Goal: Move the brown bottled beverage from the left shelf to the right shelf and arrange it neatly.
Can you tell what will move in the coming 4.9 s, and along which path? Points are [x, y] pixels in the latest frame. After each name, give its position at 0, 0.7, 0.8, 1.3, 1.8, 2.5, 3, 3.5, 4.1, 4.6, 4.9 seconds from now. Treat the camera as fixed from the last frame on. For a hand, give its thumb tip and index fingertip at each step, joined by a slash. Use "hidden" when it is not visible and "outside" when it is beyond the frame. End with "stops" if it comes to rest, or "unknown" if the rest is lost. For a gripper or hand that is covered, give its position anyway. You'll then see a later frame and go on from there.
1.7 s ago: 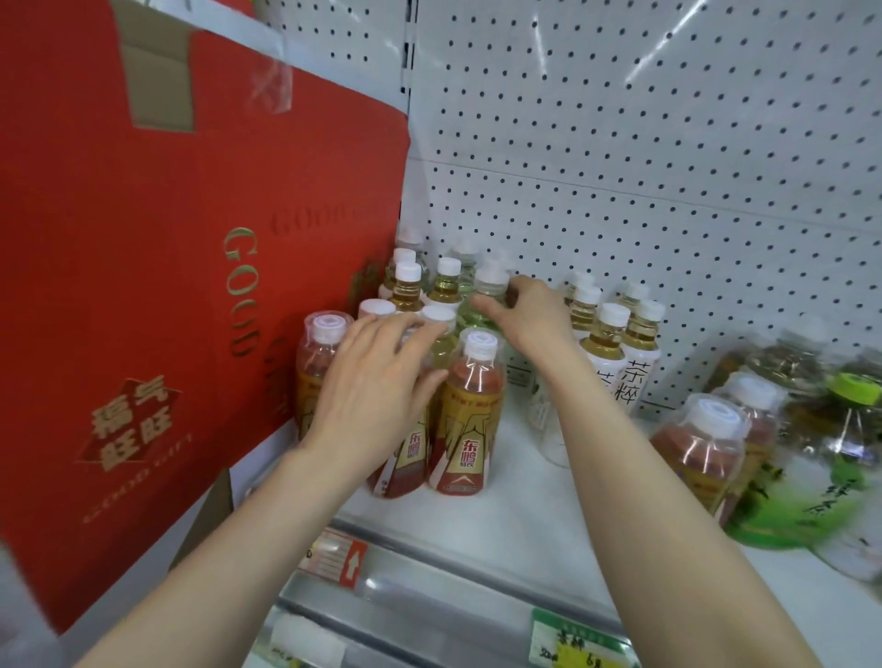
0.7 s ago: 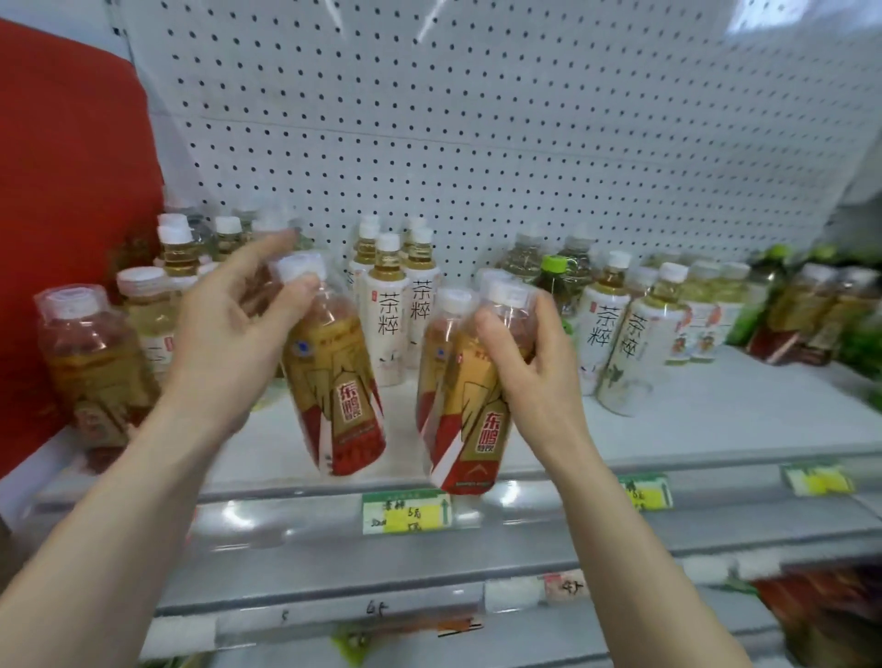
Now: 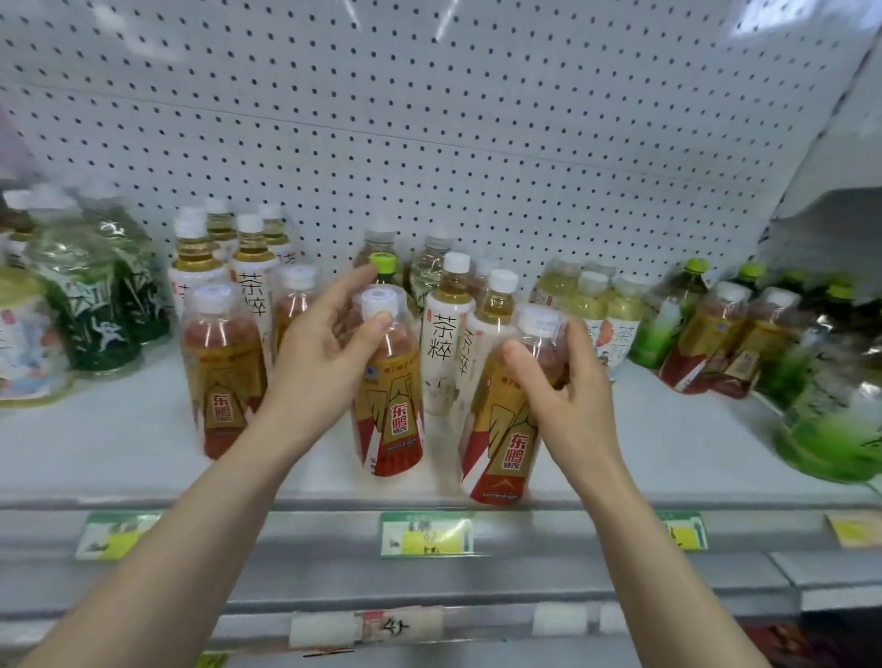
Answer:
brown drink bottle with gold label: [386, 388] [401, 381] [404, 382] [397, 383] stops
brown drink bottle with gold label: [513, 406] [540, 371] [536, 369] [541, 356] stops
white-label tea bottle: [445, 335] [445, 335] [445, 335] [445, 335] [464, 351] [508, 384] [339, 433] outside [59, 346] [141, 320] [139, 317]
white-label tea bottle with leaf print: [485, 337] [485, 337] [485, 337] [483, 364] [564, 396] [574, 392] [465, 405] [125, 359] [189, 303] [252, 307] [254, 305]
left hand: [380, 317]/[376, 265] [412, 313]/[410, 276] [422, 316]/[416, 277] [444, 290]/[437, 244] [487, 281]/[489, 258] [548, 360]/[521, 317] [352, 388]/[325, 334] outside [61, 308]/[30, 259] [139, 291]/[124, 241] [136, 290]/[117, 236]
right hand: [509, 344]/[522, 331] [534, 320]/[555, 309] [527, 317]/[557, 301] [478, 293]/[495, 270] [574, 328]/[564, 300] [568, 354]/[581, 318] [456, 347]/[473, 302] [31, 290]/[110, 246] [142, 281]/[170, 239] [225, 272]/[247, 233] [229, 265]/[244, 231]

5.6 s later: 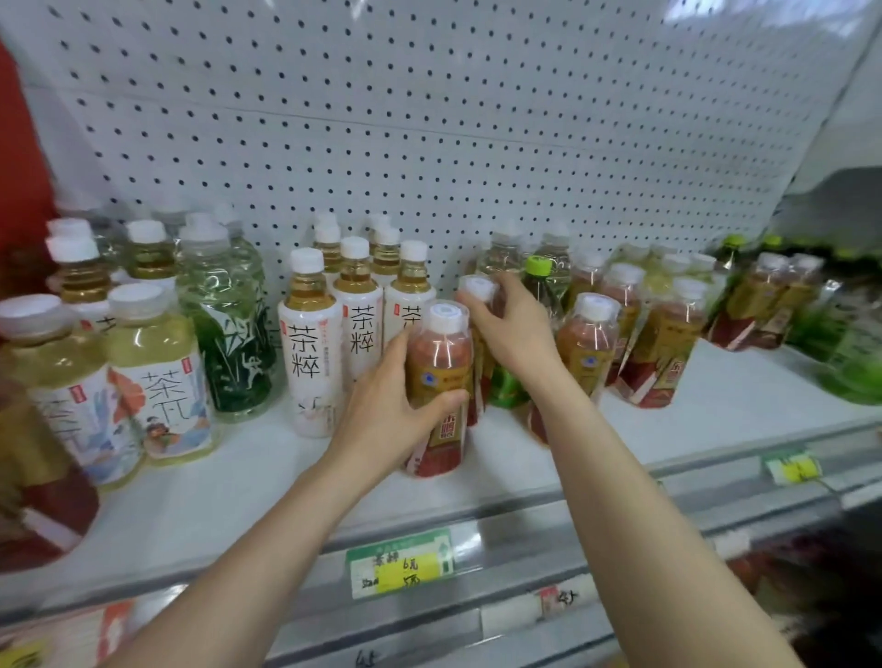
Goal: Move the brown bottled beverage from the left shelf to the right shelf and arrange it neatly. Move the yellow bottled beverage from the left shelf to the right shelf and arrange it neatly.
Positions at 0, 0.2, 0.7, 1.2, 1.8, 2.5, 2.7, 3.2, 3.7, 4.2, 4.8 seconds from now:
brown drink bottle with gold label: [664, 344] [664, 344] [664, 344] [664, 344] [664, 344] [689, 350] [696, 337] [696, 337] [696, 337] [696, 337] hidden
brown drink bottle with gold label: [440, 390] [431, 391] [522, 388] [610, 410] [643, 390] [649, 376] stops
brown drink bottle with gold label: [477, 351] [480, 360] [622, 396] [691, 368] [653, 354] [666, 333] stops
small green sports drink bottle: [502, 256] [502, 256] [502, 256] [502, 256] [502, 256] [502, 256] [502, 256] [502, 256] [500, 252] [550, 149] [480, 336]
small green sports drink bottle: [555, 259] [555, 259] [555, 259] [555, 259] [555, 259] [555, 259] [555, 259] [555, 259] [570, 277] [689, 172] outside
left hand: [467, 393]/[427, 324] [458, 391]/[424, 328] [575, 364]/[516, 305] [695, 403]/[612, 344] [733, 379]/[671, 318] [719, 369]/[676, 316] [717, 376]/[680, 314] [634, 281]/[595, 262] [522, 253]/[496, 245] [589, 53]/[559, 38] [514, 197]/[475, 171]
right hand: [460, 291]/[483, 275] [473, 300]/[490, 282] [643, 296]/[626, 291] [674, 303]/[665, 287] [621, 298]/[617, 282] [685, 288]/[664, 275] [686, 272]/[661, 274] [553, 251]/[546, 228] [551, 251]/[546, 221] [649, 84]/[643, 79] [722, 15]/[709, 42]

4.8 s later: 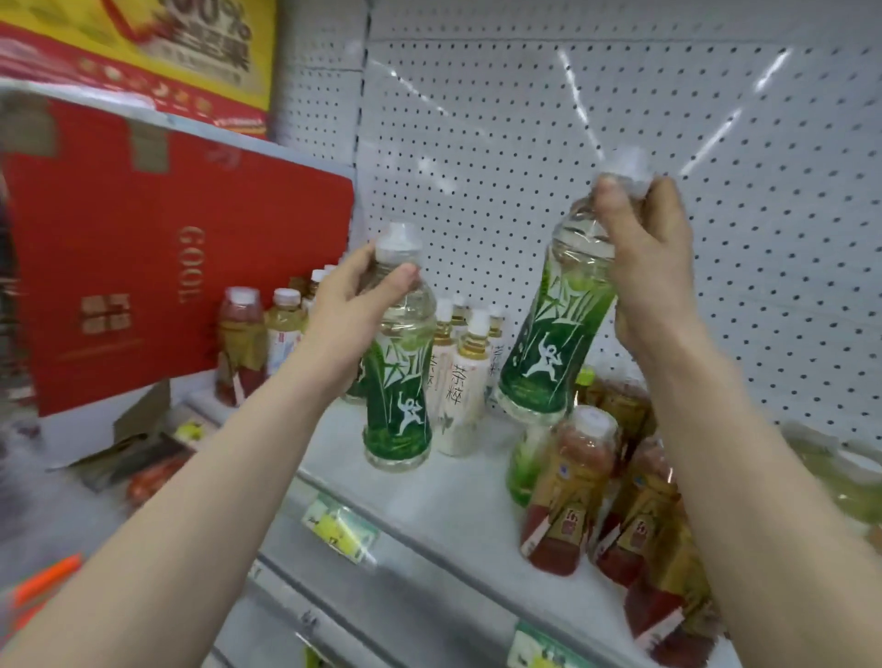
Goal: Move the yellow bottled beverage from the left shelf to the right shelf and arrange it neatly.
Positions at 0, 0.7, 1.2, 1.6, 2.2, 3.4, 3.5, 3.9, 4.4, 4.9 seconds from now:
small green sports drink bottle: [398, 358] [277, 341] [262, 352] [248, 348] [245, 349] [325, 371] stops
small green sports drink bottle: [565, 306] [355, 348] [341, 352] [356, 349] stops
yellow tea bottle with illustrated label: [323, 350] [323, 350] [323, 350] [313, 354] [318, 367] [386, 404] [386, 402] [387, 403] [399, 407] [385, 422]
yellow tea bottle with illustrated label: [284, 331] [284, 331] [284, 331] [284, 331] [284, 331] [284, 331] [284, 331] [281, 359] [218, 269] [220, 340]
left hand: [412, 271]/[412, 257] [292, 290]/[298, 275] [275, 303]/[279, 286] [248, 302]/[254, 284] [246, 305]/[254, 284] [293, 298]/[289, 281] [297, 307]/[288, 292] [290, 318]/[314, 299] [215, 224]/[210, 192] [216, 287]/[220, 262]
right hand: [600, 179]/[606, 196] [353, 269]/[383, 269] [333, 302]/[364, 285] [318, 300]/[324, 279] [309, 341]/[324, 320] [380, 358]/[405, 333] [379, 358]/[404, 332] [378, 359]/[406, 338] [365, 374]/[416, 366] [366, 374]/[404, 374]

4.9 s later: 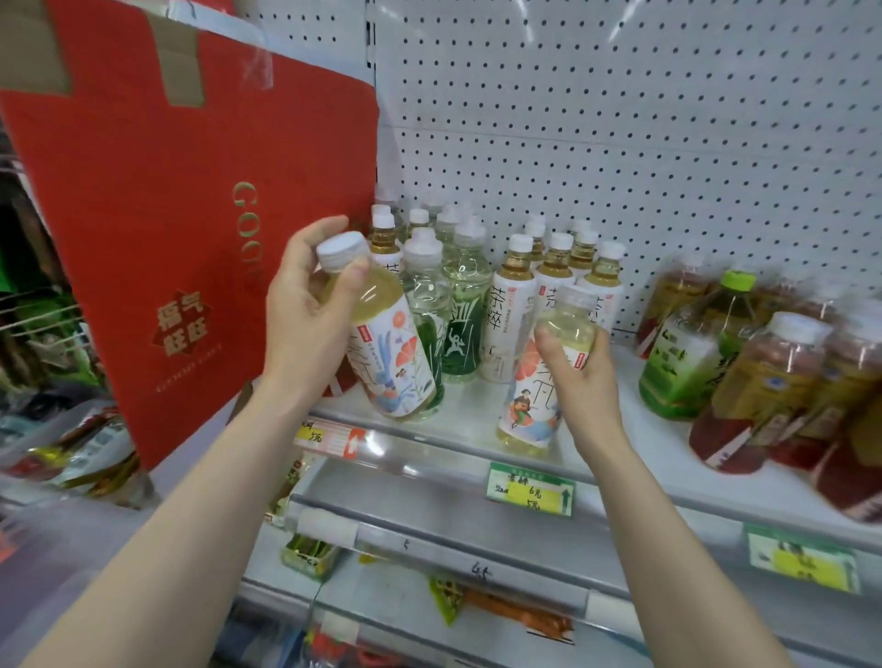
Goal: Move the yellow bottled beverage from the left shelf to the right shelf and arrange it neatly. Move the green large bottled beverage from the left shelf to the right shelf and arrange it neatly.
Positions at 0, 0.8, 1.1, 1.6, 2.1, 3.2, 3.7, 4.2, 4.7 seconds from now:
yellow tea bottle with illustrated label: [546, 375] outside outside outside outside outside outside stops
yellow tea bottle with illustrated label: [378, 328] outside outside outside outside outside outside stops
left hand: [361, 260]/[347, 224] outside outside outside outside outside outside outside outside
right hand: [538, 329]/[562, 319] outside outside outside outside outside outside outside outside

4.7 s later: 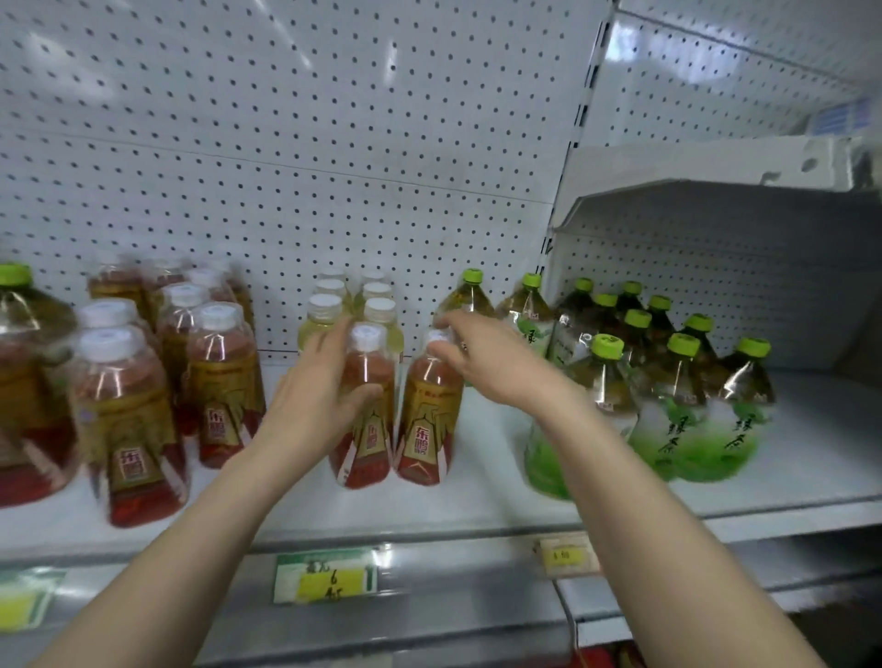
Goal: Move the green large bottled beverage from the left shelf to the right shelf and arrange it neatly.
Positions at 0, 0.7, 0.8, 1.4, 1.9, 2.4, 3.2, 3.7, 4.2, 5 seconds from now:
large green tea bottle: [586, 420] [584, 418] [577, 419] [513, 430] [506, 426] [505, 426] [549, 396] [538, 382] [546, 382] [539, 380]
large green tea bottle: [667, 409] [666, 415] [663, 416] [488, 328] [490, 342] stops
large green tea bottle: [635, 344] [635, 344] [635, 344] [635, 344] [609, 382] [546, 363] [542, 311] stops
large green tea bottle: [726, 410] [726, 410] [726, 410] [726, 410] [726, 410] [726, 410] [721, 405] [639, 387] [635, 376] [642, 375]
left hand: [385, 385]/[355, 309] [636, 433]/[586, 331] [622, 430]/[580, 343] [561, 431]/[517, 341] [555, 435]/[510, 346] [551, 435]/[513, 347] [593, 407]/[560, 327] [569, 401]/[546, 317] [564, 375]/[494, 317] [566, 380]/[516, 339]
right hand: [428, 343]/[434, 320] [656, 365]/[687, 350] [659, 353]/[684, 346] [478, 296]/[492, 301] [588, 348]/[648, 310] [520, 345]/[571, 294] [683, 391]/[767, 360] [598, 381]/[667, 348] [611, 370]/[658, 334] [607, 366]/[633, 325]

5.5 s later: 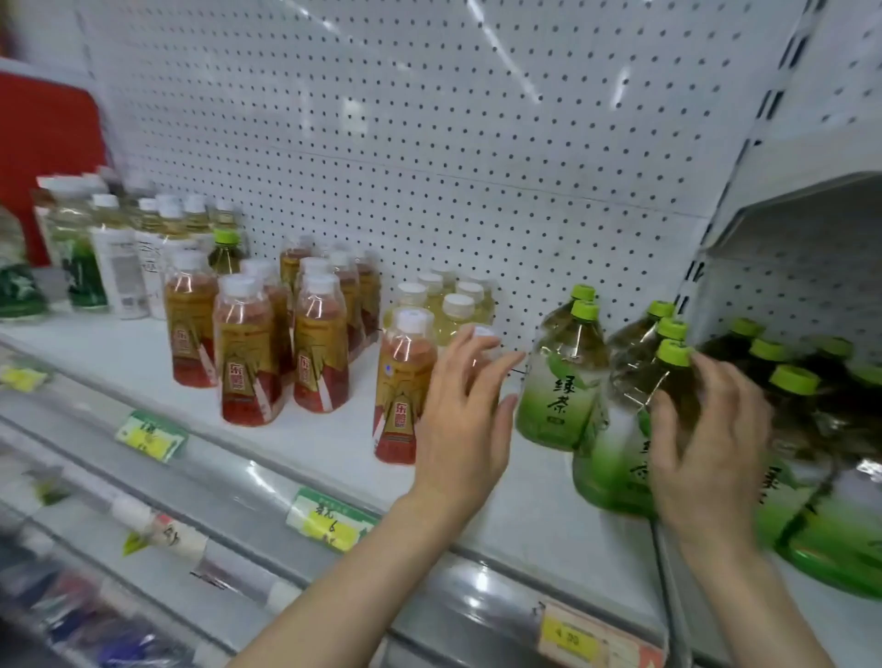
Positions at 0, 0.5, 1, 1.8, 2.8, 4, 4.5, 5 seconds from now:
brown drink bottle with gold label: [192, 320] [192, 320] [192, 320] [192, 320] [192, 320] [223, 294] [165, 272] hidden
brown drink bottle with gold label: [405, 388] [395, 386] [141, 389] [74, 297] [82, 294] [18, 285] [51, 288] [122, 308]
brown drink bottle with gold label: [480, 351] [453, 403] [289, 397] [156, 323] [243, 354] [243, 354] [238, 343] [277, 292]
large green tea bottle: [226, 258] [226, 258] [226, 258] [226, 258] [156, 269] outside stops
left hand: [508, 391]/[510, 347] [416, 390]/[388, 336] [132, 378]/[154, 342] [59, 291]/[91, 267] [76, 298]/[94, 263] [14, 295]/[28, 256] [21, 293]/[71, 255] [104, 311]/[140, 273]
right hand: [664, 395]/[698, 355] [431, 373]/[472, 342] [268, 326]/[318, 301] [87, 287]/[144, 268] [192, 228]/[241, 226] [212, 263]/[242, 241] [170, 290]/[184, 268] [220, 248]/[239, 241]

